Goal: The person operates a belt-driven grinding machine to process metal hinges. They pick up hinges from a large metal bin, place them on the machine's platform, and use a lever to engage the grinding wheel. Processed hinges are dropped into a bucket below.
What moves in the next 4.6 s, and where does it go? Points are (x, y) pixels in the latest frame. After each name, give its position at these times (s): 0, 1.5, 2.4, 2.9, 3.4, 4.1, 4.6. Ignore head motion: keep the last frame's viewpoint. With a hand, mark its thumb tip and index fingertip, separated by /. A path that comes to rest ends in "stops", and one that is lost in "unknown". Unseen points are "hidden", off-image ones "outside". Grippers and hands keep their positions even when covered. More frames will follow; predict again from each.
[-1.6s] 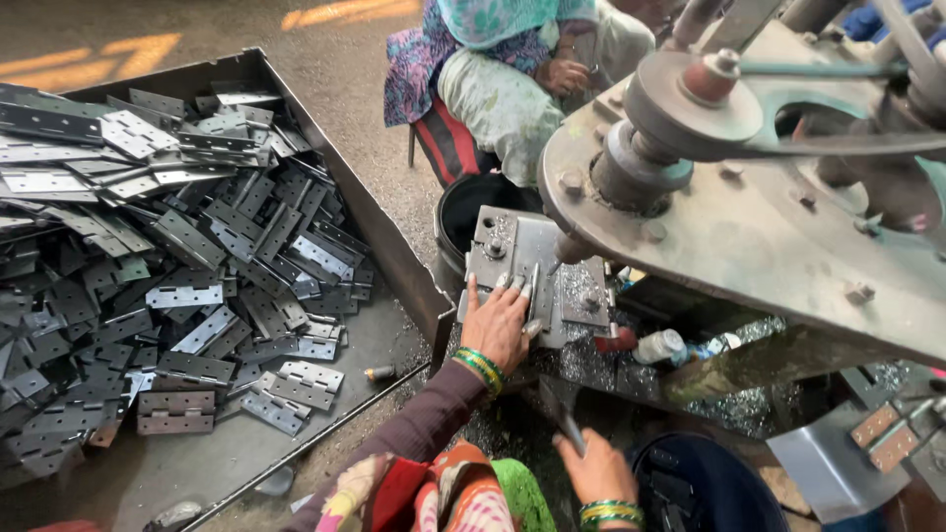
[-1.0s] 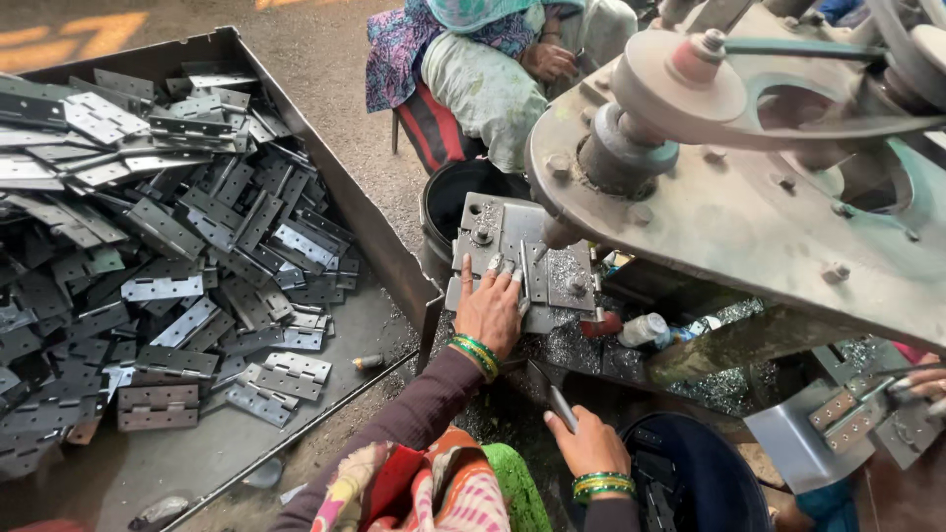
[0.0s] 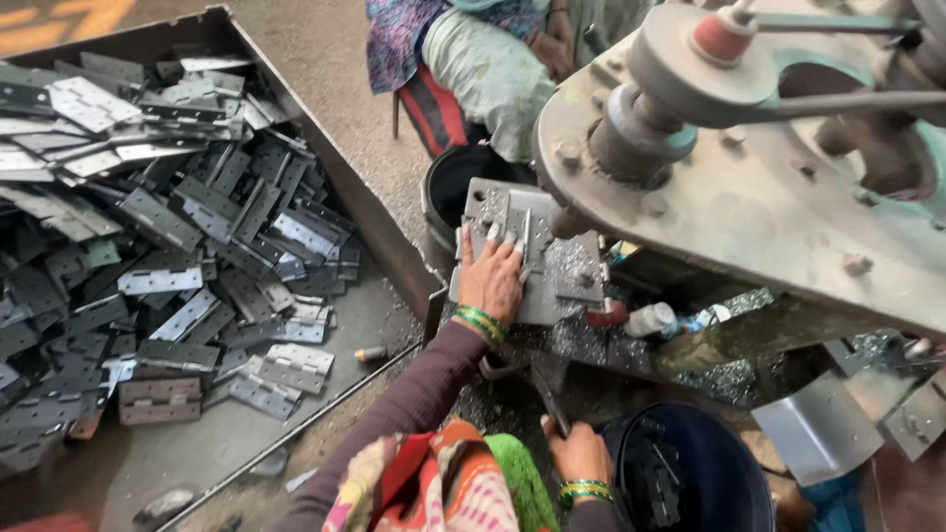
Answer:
steel butt hinge: (525, 241) (531, 226) (525, 303) (518, 274) (523, 274) (524, 273) (525, 259)
metal machine lever: (553, 408) (566, 398) (569, 396) (560, 390) (566, 395) (552, 408) (563, 400)
left hand: (519, 270)/(516, 251) (516, 249)/(523, 231) (510, 327)/(528, 302) (554, 326)/(552, 287) (539, 304)/(515, 263) (530, 312)/(514, 271) (530, 290)/(516, 255)
right hand: (544, 416)/(567, 437) (558, 415)/(577, 425) (555, 405)/(575, 419) (554, 405)/(574, 418) (555, 408)/(574, 423) (544, 420)/(558, 436) (554, 415)/(572, 433)

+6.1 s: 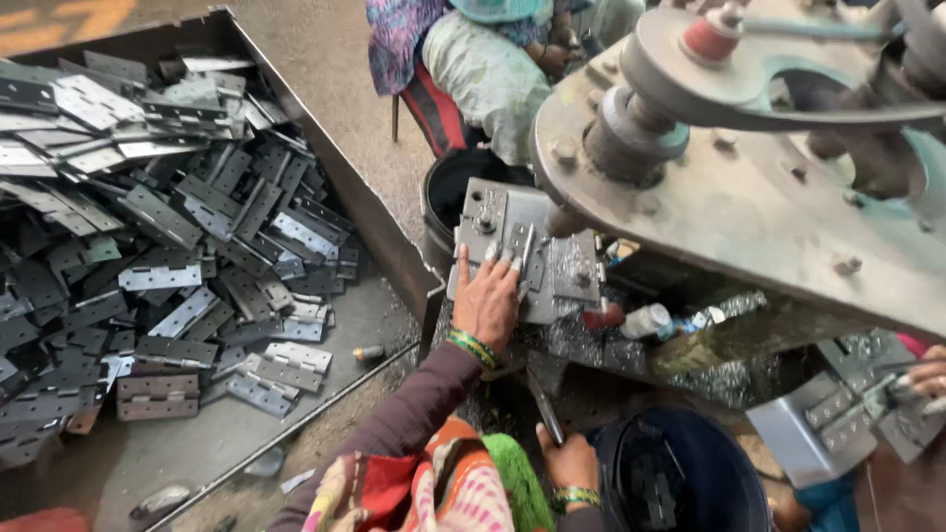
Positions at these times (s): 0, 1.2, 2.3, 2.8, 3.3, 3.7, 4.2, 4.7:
steel butt hinge: (525, 254) (527, 227) hidden hidden hidden hidden hidden hidden
metal machine lever: (548, 415) (548, 422) hidden (572, 398) stops
left hand: (510, 290)/(514, 263) (511, 272)/(517, 262) (323, 380)/(329, 346) (329, 365)/(331, 347) (336, 353)/(337, 347) (326, 365)/(318, 325) (322, 357)/(325, 338) (326, 353)/(333, 317)

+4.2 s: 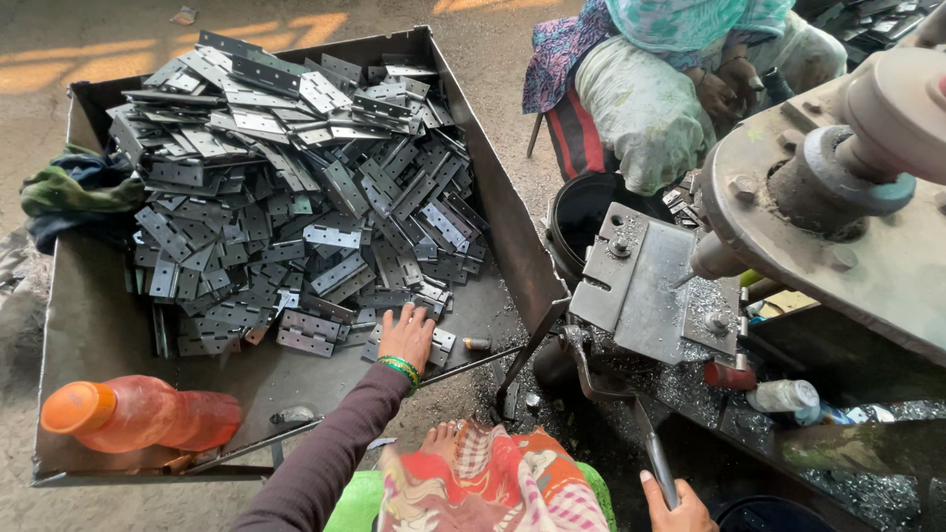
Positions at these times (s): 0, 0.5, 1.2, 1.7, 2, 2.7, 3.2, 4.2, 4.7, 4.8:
steel butt hinge: (435, 346) (435, 346) (426, 345) (450, 344) (507, 308) (652, 311) (653, 298) (660, 270) (663, 257) (662, 257)
metal machine lever: (658, 460) (659, 459) (666, 458) (661, 467) (651, 468) (652, 440) (633, 457) (627, 461) (656, 452) (640, 458)
left hand: (424, 339)/(430, 323) (428, 337)/(441, 306) (425, 357)/(409, 318) (444, 347)/(449, 326) (472, 330)/(485, 301) (637, 354)/(618, 318) (614, 338)/(623, 307) (632, 309)/(638, 281) (638, 292)/(641, 275) (637, 291)/(639, 277)
right hand: (644, 474)/(658, 500) (643, 472)/(655, 490) (652, 464)/(665, 488) (649, 478)/(663, 498) (639, 482)/(653, 500) (636, 455)/(666, 467) (622, 461)/(636, 475) (621, 464)/(634, 488) (639, 464)/(655, 487) (631, 467)/(643, 490)

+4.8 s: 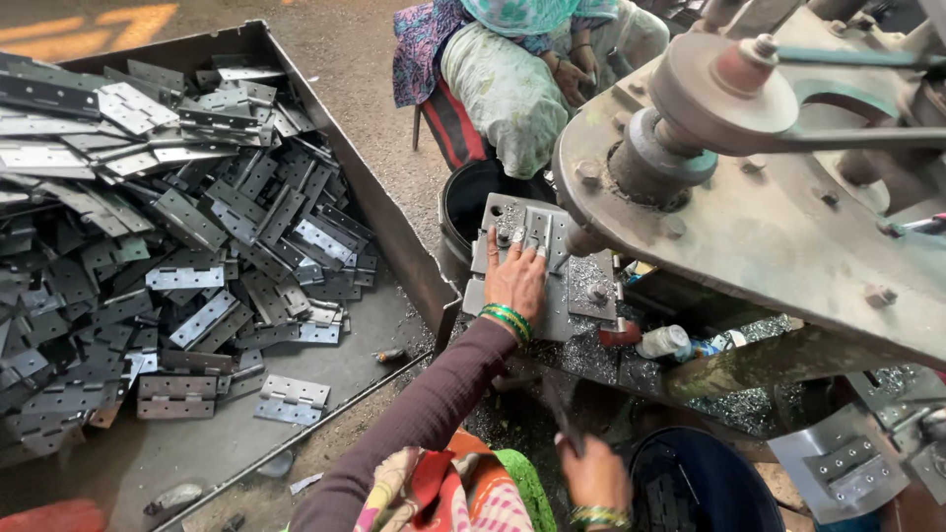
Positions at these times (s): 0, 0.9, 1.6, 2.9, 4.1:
steel butt hinge: (544, 241) (533, 320) (539, 301) (535, 281) (546, 273)
left hand: (536, 270)/(536, 257) (519, 339)/(535, 325) (549, 338)/(538, 289) (526, 313)/(523, 282) (529, 299)/(526, 298)
right hand: (559, 434)/(574, 452) (565, 426)/(586, 443) (559, 426)/(581, 433) (553, 428)/(569, 444) (559, 424)/(579, 436)

